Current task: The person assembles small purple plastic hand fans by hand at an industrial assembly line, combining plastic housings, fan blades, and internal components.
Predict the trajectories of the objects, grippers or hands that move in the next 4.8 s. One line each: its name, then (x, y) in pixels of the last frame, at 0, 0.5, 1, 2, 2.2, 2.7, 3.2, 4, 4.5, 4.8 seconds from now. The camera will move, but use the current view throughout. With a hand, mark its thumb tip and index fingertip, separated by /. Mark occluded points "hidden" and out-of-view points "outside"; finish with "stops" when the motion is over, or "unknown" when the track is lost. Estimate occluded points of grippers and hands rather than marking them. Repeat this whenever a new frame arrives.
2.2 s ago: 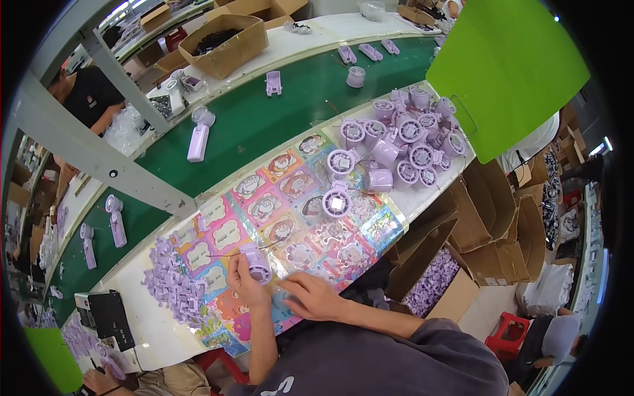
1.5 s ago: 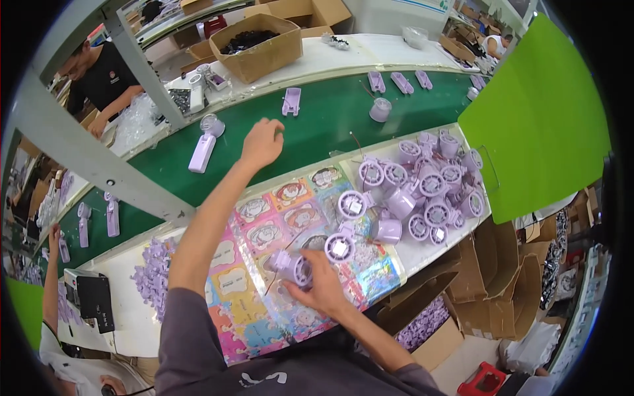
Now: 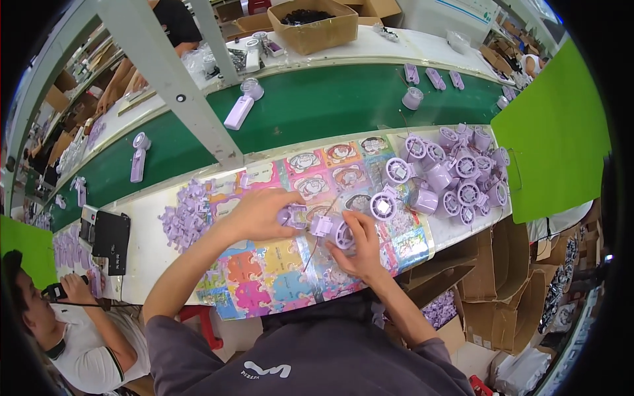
purple round fan head: (343, 234) (330, 232) (328, 234) (338, 235) (341, 236) (342, 239) (338, 238) (342, 218) (360, 226) (353, 229)
purple fan handle shell: (290, 216) (285, 234) (286, 237) (287, 249) (289, 251) (291, 247) (297, 241) (307, 232) (318, 236) (312, 238)
left hand: (296, 234)/(302, 202) (297, 249)/(299, 213) (299, 241)/(303, 217) (302, 235)/(309, 222) (300, 241)/(309, 227) (306, 254)/(311, 232) (309, 247)/(308, 222) (318, 238)/(319, 219) (328, 247)/(329, 221) (326, 246)/(327, 222)
right hand: (329, 243)/(342, 212) (332, 248)/(318, 214) (334, 249)/(313, 217) (351, 246)/(320, 219) (353, 251)/(322, 223) (353, 252)/(321, 227) (347, 244)/(318, 218) (349, 238)/(330, 199) (371, 238)/(345, 208) (371, 236)/(342, 210)

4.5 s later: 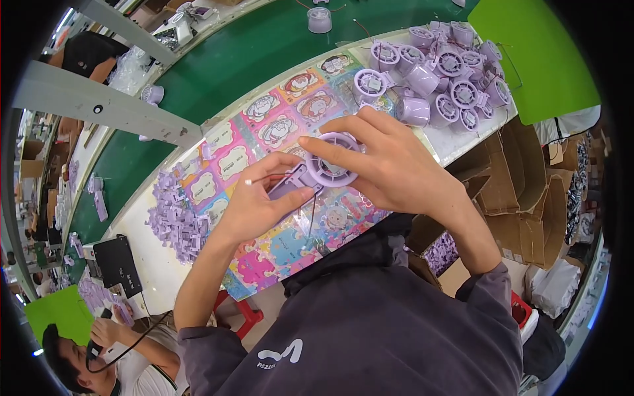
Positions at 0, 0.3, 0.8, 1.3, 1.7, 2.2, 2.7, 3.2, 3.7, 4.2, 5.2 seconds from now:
purple round fan head: (334, 159) (323, 167) (328, 157) (242, 63) (207, 54) (162, 80) stops
purple round fan head: hidden hidden hidden (365, 129) (364, 133) (358, 142) (371, 128) stops
purple round fan head: (319, 20) (319, 20) (319, 20) (319, 20) (319, 20) outside (244, 170) (240, 237) (227, 236) (236, 235) (271, 237)
purple fan handle shell: (290, 186) (284, 189) (293, 189) (234, 110) (216, 81) (167, 101) stops
small purple hinge clip: hidden hidden hidden hidden hidden hidden hidden (212, 155) (231, 198) (253, 206) (291, 220)
left hand: (310, 193)/(303, 163) (307, 194)/(300, 165) (306, 183)/(301, 160) (238, 87)/(239, 89) (210, 71)/(205, 72) (307, 42)/(301, 20) (281, 176)/(255, 148) (252, 229)/(238, 211) (226, 224)/(232, 210) (243, 224)/(239, 209) (284, 228)/(281, 214)
right hand: (356, 170)/(306, 143) (353, 168)/(302, 148) (353, 159)/(309, 135) (354, 150)/(363, 117) (352, 153)/(359, 122) (348, 161)/(358, 131) (360, 152)/(362, 135) (216, 161)/(206, 151) (242, 207)/(231, 188) (262, 212)/(257, 196) (298, 226)/(288, 207)

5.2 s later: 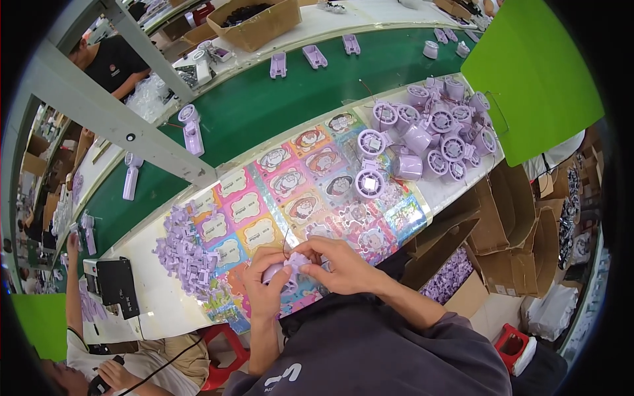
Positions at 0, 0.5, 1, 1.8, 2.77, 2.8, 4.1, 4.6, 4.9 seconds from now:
purple round fan head: (279, 276) (273, 255) (336, 221) (334, 223) (341, 218) (339, 221) (318, 225) (316, 224) (307, 186)
purple fan handle shell: (278, 65) (278, 65) (278, 65) (304, 57) (311, 129) (307, 136) (286, 231) (286, 235) (277, 211)
purple fan handle shell: (315, 56) (315, 56) (315, 56) (315, 56) (313, 121) (310, 127) (291, 155) stops
purple fan handle shell: (351, 44) (351, 44) (351, 44) (351, 44) (327, 114) (325, 121) (317, 147) stops
small purple hinge clip: (296, 262) (276, 237) (327, 217) (324, 223) (331, 216) (328, 218) (295, 230) (296, 231) (291, 202)
left hand: (289, 269)/(288, 257) (267, 245)/(268, 236) (263, 102)/(250, 92) (310, 58)/(296, 56) (305, 119)/(294, 120) (304, 129)/(293, 131) (303, 240)/(299, 211) (304, 235)/(302, 215) (290, 204)/(285, 189)
right hand: (302, 268)/(294, 251) (296, 274)/(298, 247) (321, 238)/(326, 207) (318, 249)/(322, 216) (320, 241)/(326, 210) (320, 240)/(325, 211) (340, 234)/(312, 205) (342, 229)/(307, 204) (340, 214)/(323, 179)

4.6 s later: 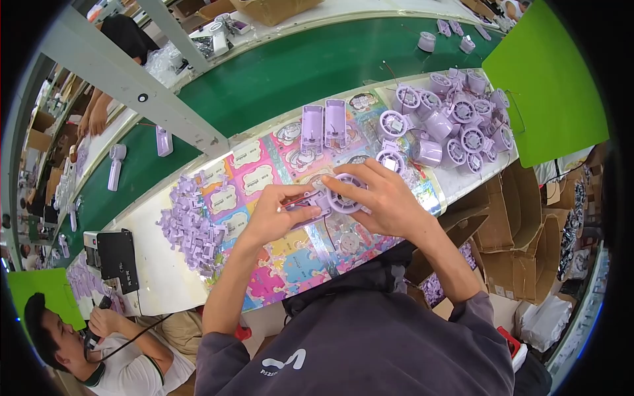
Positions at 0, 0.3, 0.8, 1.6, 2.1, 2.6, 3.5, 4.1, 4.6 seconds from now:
purple round fan head: (389, 161) (387, 164) (383, 167) (384, 188) (357, 196) (357, 189) (293, 94) (198, 92) (198, 92)
purple round fan head: (392, 124) (392, 124) (392, 124) (392, 124) (392, 124) (392, 124) (391, 121) (382, 129) (374, 159)
purple round fan head: (346, 193) (337, 153) (247, 72) (221, 79) stops
purple fan handle shell: (305, 207) (297, 181) (245, 107) (228, 106) stops
purple fan handle shell: (312, 128) (312, 128) (312, 128) (311, 152) (312, 191) (317, 197) (274, 137) hidden hidden
purple fan handle shell: (335, 123) (335, 123) (335, 123) (335, 123) (335, 123) (335, 123) (335, 123) (335, 123) (334, 139)
small purple hinge clip: (321, 201) (316, 170) (246, 87) (224, 92) (224, 92) (224, 92) (224, 92) hidden hidden
left hand: (318, 211)/(316, 191) (306, 178)/(301, 162) (242, 91)/(239, 99) (296, 166)/(296, 155) (304, 207)/(309, 170) (320, 213)/(322, 180) (281, 122)/(281, 124) (258, 87)/(239, 64) (311, 146)/(325, 118)
right hand: (358, 208)/(326, 178) (358, 192)/(345, 153) (368, 189)/(377, 164) (366, 199)/(378, 167) (355, 208)/(347, 180) (362, 205)/(340, 178) (381, 145)/(391, 116) (374, 148)/(383, 128) (370, 174)/(369, 147)

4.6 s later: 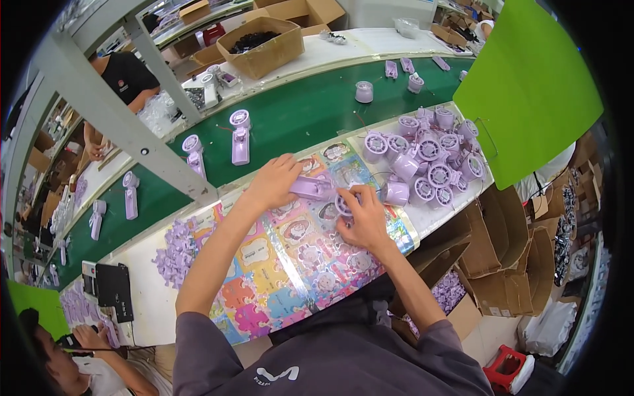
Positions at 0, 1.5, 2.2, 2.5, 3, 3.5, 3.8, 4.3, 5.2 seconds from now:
purple round fan head: (348, 204) (342, 222) (294, 147) (252, 121) (230, 124) stops
purple round fan head: (364, 92) (364, 92) (364, 92) (364, 92) (364, 92) (283, 122) (231, 246) (221, 293) (233, 285)
purple fan handle shell: (310, 188) (307, 229) (272, 179) (249, 148) (206, 161) stops
left hand: (292, 194)/(304, 168) (317, 241)/(316, 215) (283, 170)/(276, 168) (249, 138)/(233, 142) (333, 107)/(336, 84) (301, 127)/(300, 117) (270, 250)/(252, 225) (234, 291)/(238, 271) (253, 289)/(241, 269)
right hand: (345, 218)/(342, 193) (353, 239)/(329, 227) (345, 222)/(337, 198) (335, 233)/(332, 220) (335, 238)/(336, 229) (337, 234)/(338, 228) (331, 238)/(326, 230) (233, 237)/(214, 230) (266, 265)/(260, 255)

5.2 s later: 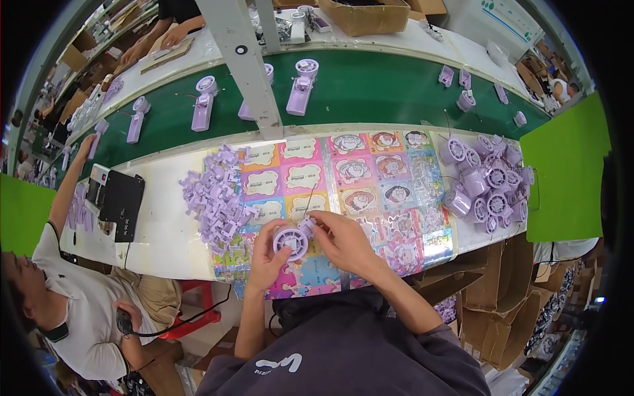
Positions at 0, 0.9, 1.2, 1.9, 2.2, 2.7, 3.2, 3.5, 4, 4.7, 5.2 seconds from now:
purple round fan head: (290, 243) (323, 256) (334, 251) (415, 201) (420, 196) (422, 196) (423, 197) (419, 198) (416, 209) (402, 227) (402, 220)
purple fan handle shell: (446, 75) (446, 75) (446, 75) (446, 75) (446, 75) (427, 70) (410, 78) (382, 125) (361, 210) (364, 224) (359, 216)
small purple hinge clip: (309, 226) (325, 239) (334, 234) (399, 188) (406, 183) (401, 191) (402, 187) (403, 185) (399, 203) (364, 221) (362, 212)
left hand: (289, 247)/(282, 221) (314, 241)/(312, 238) (324, 235)/(322, 233) (328, 216)/(329, 209) (345, 157)/(345, 155) (420, 85)/(413, 65) (400, 89)/(393, 74) (355, 147)/(355, 115) (333, 223)/(349, 182) (347, 239)/(353, 207) (354, 221)/(353, 200)
right hand: (316, 227)/(311, 213) (326, 246)/(324, 228) (333, 243)/(332, 229) (394, 211)/(417, 188) (397, 207)/(418, 185) (393, 211)/(416, 192) (392, 208)/(415, 188) (393, 206)/(416, 186) (399, 216)/(415, 197) (392, 243)/(388, 206) (397, 227)/(383, 199)

